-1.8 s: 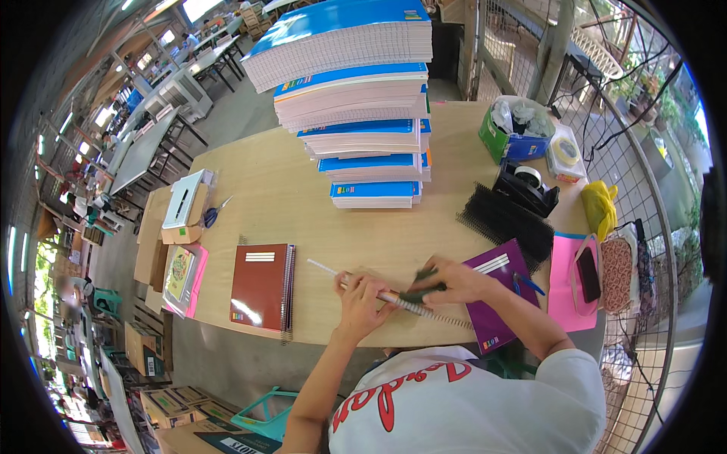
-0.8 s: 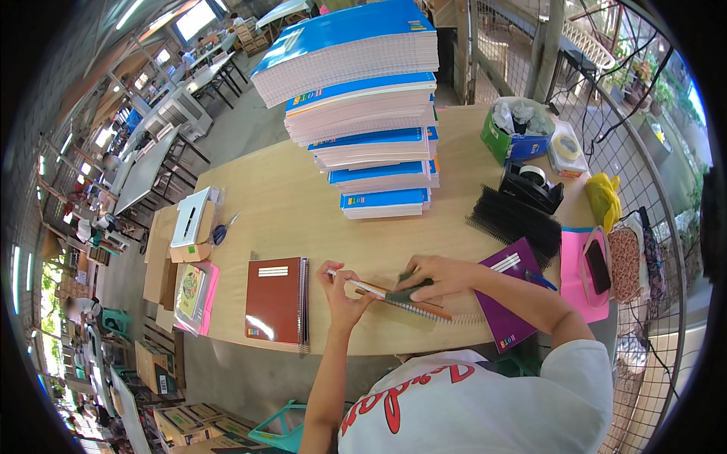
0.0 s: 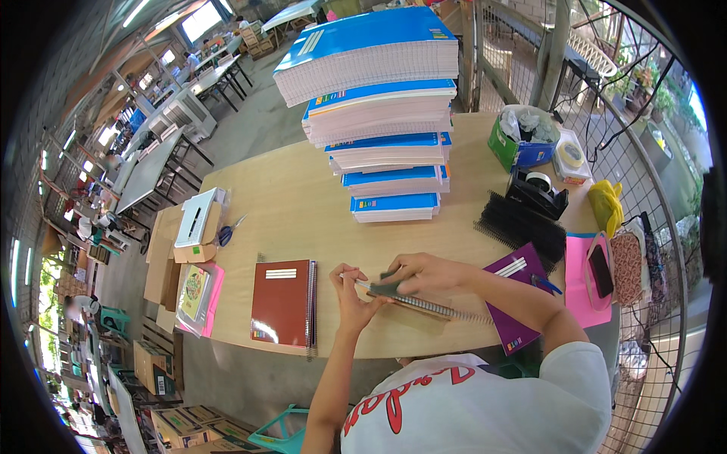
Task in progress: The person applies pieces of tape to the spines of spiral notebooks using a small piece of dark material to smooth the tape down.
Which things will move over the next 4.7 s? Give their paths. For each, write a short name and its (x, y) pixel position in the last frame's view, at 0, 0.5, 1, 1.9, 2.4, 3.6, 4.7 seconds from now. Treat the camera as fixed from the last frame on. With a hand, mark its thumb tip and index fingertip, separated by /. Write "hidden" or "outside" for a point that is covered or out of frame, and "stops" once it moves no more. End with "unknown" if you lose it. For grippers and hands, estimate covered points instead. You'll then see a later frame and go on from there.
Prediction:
orange spiral notebook: (400, 301) (403, 303) (392, 300) (407, 298) (408, 300) (414, 301) (264, 304)
small dark pad: (389, 286) (381, 270) (363, 274) (396, 261) stops
blue-handled pliers: (544, 284) (544, 284) (544, 284) (547, 278) (346, 239) (441, 260) (441, 260)
purple spiral notebook: (519, 297) (519, 297) (519, 297) (519, 297) (519, 297) (516, 297) (286, 307)
metal spiral coil: (432, 308) (416, 307) (408, 301) (415, 297) (416, 294) (427, 298) (258, 283)
left hand: (395, 297)/(363, 278) (357, 284)/(341, 270) (356, 288)/(332, 266) (351, 276)/(348, 267) (357, 277)/(349, 260) (399, 294)/(405, 281) (258, 302)/(256, 290)
right hand: (401, 292)/(384, 282) (387, 281)/(381, 268) (367, 269)/(359, 273) (540, 280)/(551, 268) (354, 268)/(354, 265) (524, 292)/(554, 275) (308, 300)/(313, 283)

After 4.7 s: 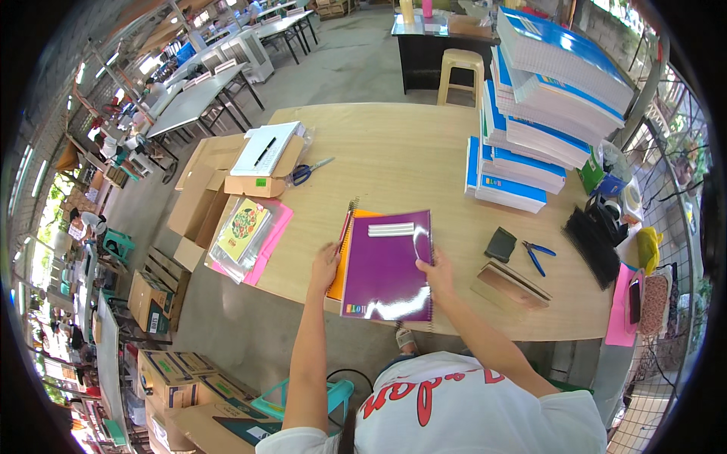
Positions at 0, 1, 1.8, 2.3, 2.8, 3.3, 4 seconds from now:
purple spiral notebook: (389, 266) (373, 260) stops
blue notebook: (562, 45) (562, 45) (562, 45) (562, 45) (558, 42) (553, 45) (483, 237)
brown cardboard stand: (512, 286) (512, 286) (512, 286) (512, 286) (512, 273) (557, 278) (557, 278)
left hand: (338, 255)/(338, 241) (295, 282)/(295, 280) (326, 253)/(317, 247) (328, 233)/(309, 218) (613, 93)/(619, 72) (612, 73)/(611, 68) (460, 234)/(456, 223)
right hand: (416, 262)/(422, 246) (395, 228)/(409, 207) (418, 241)/(427, 240) (413, 272)/(437, 243) (521, 282)/(521, 260) (617, 234)/(604, 218) (547, 254)/(545, 231)

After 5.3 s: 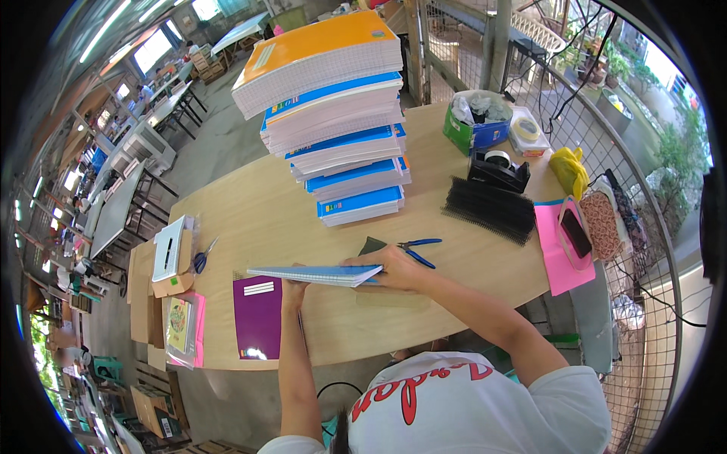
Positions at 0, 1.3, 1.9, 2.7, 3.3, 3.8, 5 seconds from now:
small dark pad: (373, 246) (373, 246) (373, 246) (373, 246) (373, 246) (373, 246) (455, 276)
blue notebook: (318, 274) (391, 291) (382, 288) (385, 298) stops
metal spiral coil: hidden hidden (475, 231) (504, 260) (495, 264) (500, 266) (472, 302)
left hand: (313, 272)/(310, 272) (384, 308)/(366, 289) (449, 271)/(439, 272) (437, 307)/(444, 302) (438, 295)/(443, 291) (438, 284)/(440, 278) (431, 310)/(432, 301)
right hand: (364, 281)/(345, 264) (427, 296)/(426, 281) (467, 226)/(464, 220) (466, 292)/(457, 290) (462, 293)/(459, 290) (454, 285)/(451, 273) (471, 295)/(448, 291)

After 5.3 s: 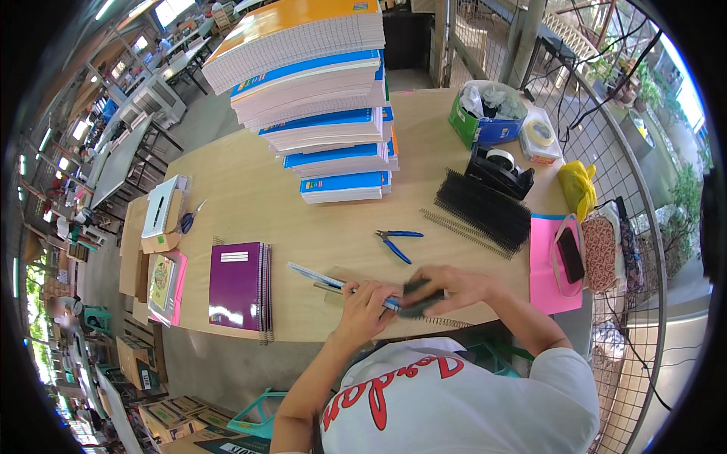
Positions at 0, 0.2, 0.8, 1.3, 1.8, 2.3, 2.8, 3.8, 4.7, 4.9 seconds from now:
small dark pad: (419, 297) (412, 292) (394, 288) (377, 288) (360, 261) (337, 266) (327, 276) (348, 251) stops
blue-handled pliers: (395, 241) (395, 241) (395, 241) (395, 241) (395, 241) (395, 241) (395, 241) (393, 239) (294, 239) (315, 265)
blue notebook: (344, 287) (346, 289) (353, 293) (359, 297) (352, 293) stops
metal spiral coil: (437, 320) (440, 310) (426, 311) (405, 317) (386, 303) (390, 305) (381, 296) (369, 301) (372, 297) (372, 293)
left hand: (397, 311)/(394, 292) (389, 305)/(379, 286) (369, 301)/(349, 291) (341, 292)/(315, 279) (341, 290)/(316, 276) (340, 290)/(310, 271) (315, 283)/(302, 272) (312, 289)/(304, 278) (311, 278)/(296, 257) (313, 276)/(290, 254)
right hand: (439, 315)/(412, 307) (421, 313)/(401, 300) (410, 301)/(384, 294) (383, 301)/(370, 290) (365, 286)/(350, 275) (344, 274)/(332, 264) (336, 284)/(321, 276) (385, 258)/(395, 227) (299, 269)/(297, 265) (318, 281)/(320, 266)

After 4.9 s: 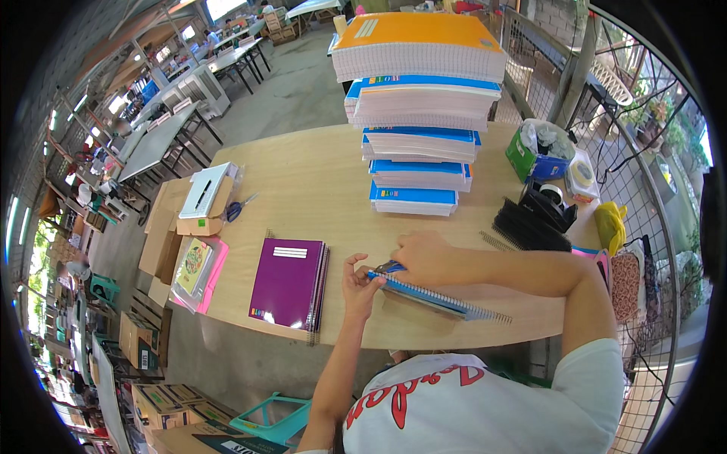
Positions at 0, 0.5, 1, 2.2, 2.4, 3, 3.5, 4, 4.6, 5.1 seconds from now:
blue-handled pliers: (390, 268) (476, 262) (481, 277) (487, 278) (487, 278) (487, 278) (478, 279) (488, 279) stops
blue notebook: (426, 297) (431, 301) (278, 273) (320, 282) stops
orange unbound notebook: (418, 31) (418, 31) (418, 31) (416, 30) (420, 30) (406, 27) (414, 32) (419, 34) (426, 35) (441, 33)
metal spiral coil: (441, 301) (449, 300) (315, 288) hidden hidden hidden hidden hidden hidden hidden
brown cardboard stand: (420, 309) (420, 309) (420, 309) (418, 290) stops
left hand: (386, 279)/(364, 255) (404, 296)/(424, 282) (235, 268)/(233, 263) (348, 39)/(337, 46) (354, 41)/(344, 45) (476, 66)/(507, 56) (473, 57)/(497, 52) (471, 54)/(495, 48) (470, 53)/(495, 41) (469, 52)/(494, 40)
right hand: (397, 282)/(399, 269) (477, 271)/(479, 256) (482, 286)/(486, 270) (447, 306)/(445, 286) (455, 308)/(451, 284) (461, 303)/(461, 275) (479, 292)/(481, 262) (513, 247)/(517, 209) (505, 76)/(511, 54) (482, 56)/(492, 39)

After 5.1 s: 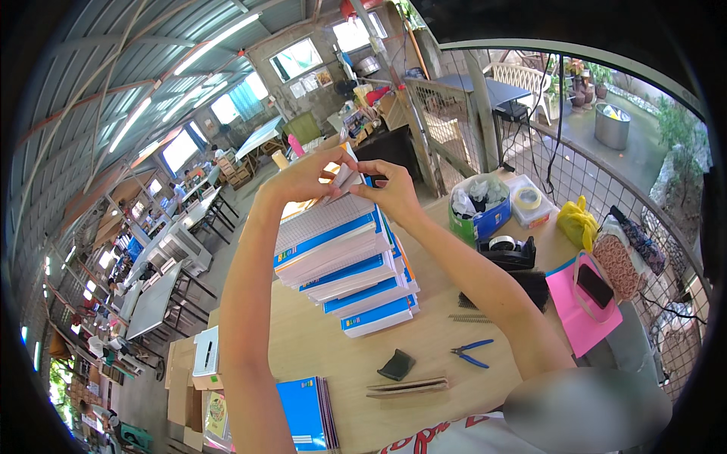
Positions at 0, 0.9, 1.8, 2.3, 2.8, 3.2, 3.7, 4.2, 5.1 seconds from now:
orange unbound notebook: (309, 193) (307, 194) (307, 195) (297, 196) (285, 196) (260, 143) (256, 199) (360, 374) (405, 371)
left hand: (338, 195)/(354, 169) (340, 197)/(351, 167) (340, 199)/(352, 166) (339, 196)/(349, 165) (330, 184)/(340, 160) (240, 139)/(224, 108) (296, 274)/(310, 256) (334, 383)/(325, 370) (381, 399)/(368, 382)
right hand: (351, 191)/(355, 166) (353, 191)/(357, 171) (354, 195)/(359, 173) (349, 194)/(359, 168) (354, 189)/(365, 174) (339, 180)/(329, 181) (310, 181)/(311, 164) (388, 363)/(380, 355) (442, 387)/(443, 365)

